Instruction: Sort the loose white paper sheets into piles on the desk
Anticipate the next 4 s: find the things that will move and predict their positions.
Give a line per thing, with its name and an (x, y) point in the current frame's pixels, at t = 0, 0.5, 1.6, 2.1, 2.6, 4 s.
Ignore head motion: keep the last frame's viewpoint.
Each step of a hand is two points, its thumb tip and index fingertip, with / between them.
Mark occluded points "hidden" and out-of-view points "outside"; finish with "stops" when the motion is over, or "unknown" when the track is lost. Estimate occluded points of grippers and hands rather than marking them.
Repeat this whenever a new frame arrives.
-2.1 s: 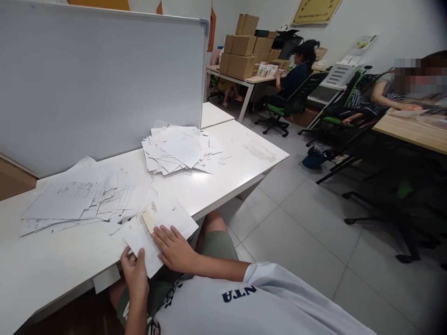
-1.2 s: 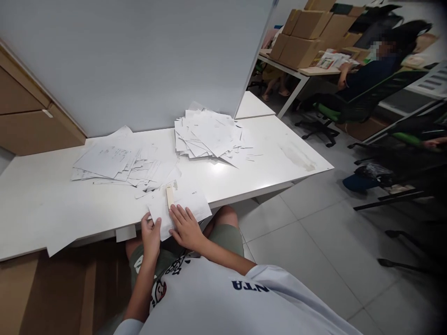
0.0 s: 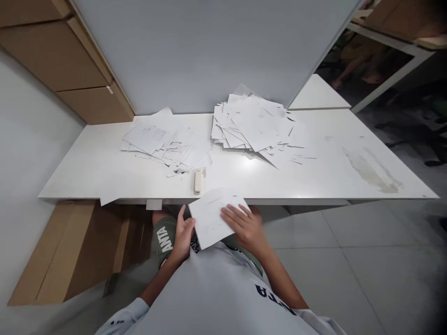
white paper sheets with faint marks: (217, 217) (322, 118) hidden hidden hidden (257, 122)
white paper sheets with handwriting: hidden hidden (181, 163) (181, 166) hidden (137, 194)
left hand: (193, 216)/(185, 205) (164, 172)/(155, 162) (161, 165)/(153, 157) (158, 166)/(154, 165) unknown
right hand: (239, 225)/(219, 215) (296, 132)/(299, 119) unknown

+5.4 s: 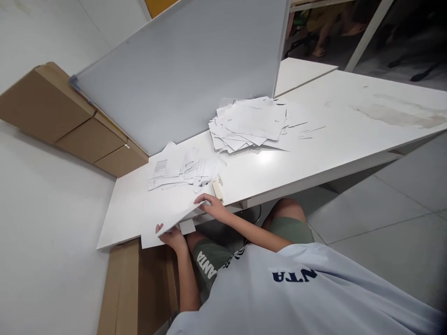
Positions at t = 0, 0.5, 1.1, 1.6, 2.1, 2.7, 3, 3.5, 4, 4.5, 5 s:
white paper sheets with handwriting: (179, 216) (174, 211) (185, 207) (190, 211) (241, 224) (234, 202) (234, 203) (232, 206) (235, 208) (290, 143) (248, 125)
left hand: (170, 220)/(162, 220) (180, 211)/(172, 210) (174, 218)/(162, 216) (172, 220)/(166, 218) (212, 225)/(206, 222) (222, 181)/(219, 173) (228, 178)/(226, 172) (227, 180)/(225, 173) (224, 177)/(224, 171) (192, 180)/(183, 176) (194, 182)/(185, 178)
right hand: (197, 204)/(195, 203) (199, 201)/(196, 193) (207, 202)/(206, 200) (210, 207)/(209, 205) (255, 208)/(252, 200) (245, 189)/(243, 179) (244, 189)/(241, 180) (242, 188)/(239, 180) (246, 189)/(243, 181) (299, 138)/(312, 132) (213, 147)/(211, 137)

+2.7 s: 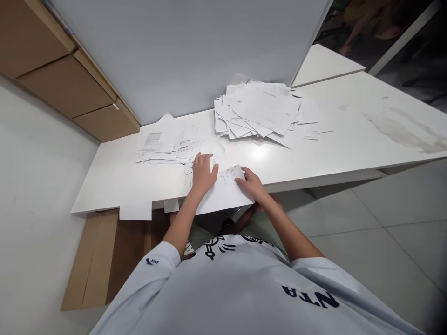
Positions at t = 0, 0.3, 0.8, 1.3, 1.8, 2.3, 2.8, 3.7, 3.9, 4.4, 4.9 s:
white paper sheets with handwriting: (222, 191) (222, 192) (220, 194) (222, 196) (291, 141) (256, 111) (260, 109) stops
white paper sheets with printed form: (155, 141) (155, 141) (155, 141) (155, 141) (155, 141) (155, 141) (156, 149) (174, 93) (195, 66) (259, 129) (257, 132)
left hand: (216, 167)/(214, 157) (222, 165)/(221, 158) (221, 167)/(220, 160) (218, 163)/(219, 158) (184, 160)/(175, 155) (185, 163)/(176, 157) (186, 164)/(177, 159) (187, 164)/(177, 157) (187, 162)/(176, 156) (186, 157)/(170, 150) (183, 153)/(167, 148)
right hand: (237, 179)/(237, 169) (236, 179)/(235, 170) (234, 178)/(232, 170) (238, 180)/(236, 171) (307, 136)/(320, 132) (213, 129)/(213, 117) (172, 155)/(169, 147) (189, 79)/(186, 83) (224, 55)/(218, 62) (296, 124)/(287, 125) (280, 143)/(281, 137)

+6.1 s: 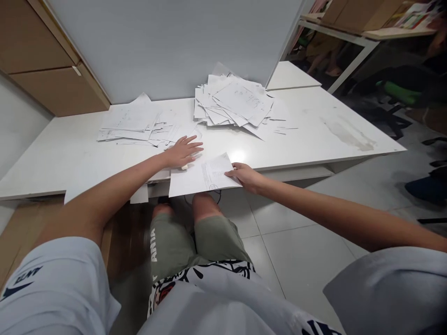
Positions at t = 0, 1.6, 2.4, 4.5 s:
white paper sheets with printed form: (204, 175) (237, 102) stops
white paper sheets with blank back: hidden (159, 130) (169, 131) (163, 112)
left hand: (196, 158)/(204, 150) (151, 139)/(156, 138) (160, 132)/(155, 121) unknown

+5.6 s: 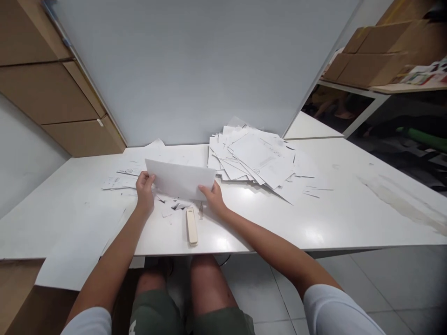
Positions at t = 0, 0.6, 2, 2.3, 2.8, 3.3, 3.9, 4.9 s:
cream stapler: (191, 226) (191, 226) (191, 226) (191, 226) (202, 229) (203, 232) (202, 230) (196, 232)
white paper sheets with blank back: (180, 181) (239, 293) (214, 287) (211, 289) (207, 284) (205, 264) (207, 261) (199, 267)
left hand: (155, 174)/(153, 178) (179, 279)/(177, 256) (215, 296)/(212, 284) (218, 309)/(220, 295) (203, 299)/(192, 283) (203, 273)/(195, 256) (199, 265)/(190, 249) (186, 284)/(172, 271)
right hand: (200, 186)/(200, 180) (265, 288)/(255, 289) (251, 257)/(248, 245) (212, 231)/(205, 214) (201, 220)/(198, 216) (201, 224)/(198, 217) (200, 228)/(195, 214) (193, 226)/(187, 220)

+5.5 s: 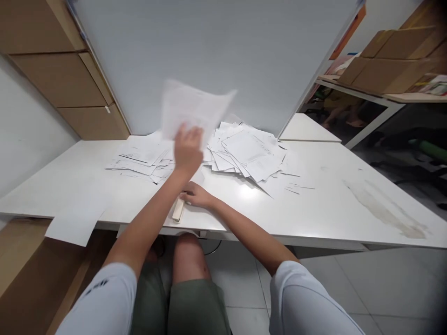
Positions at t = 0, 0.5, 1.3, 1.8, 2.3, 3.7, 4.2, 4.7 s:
white paper sheets with blank back: (194, 112) (255, 156) stops
blank white paper sheet: (75, 223) (75, 223) (89, 214) (104, 161) (162, 155) (145, 166) stops
small stack of written papers: hidden hidden hidden hidden hidden (103, 210) (86, 215) (93, 211)
left hand: (201, 146)/(202, 135) (211, 185)/(223, 176) (113, 228)/(121, 204) (84, 162)/(70, 154) (155, 164)/(155, 165) (101, 215)/(68, 227) (71, 237)/(75, 234) (81, 219)/(41, 225)
right hand: (179, 197)/(177, 196) (183, 204)/(180, 197) (192, 188)/(191, 180) (195, 183)/(190, 177) (197, 183)/(190, 178) (197, 189)/(195, 187) stops

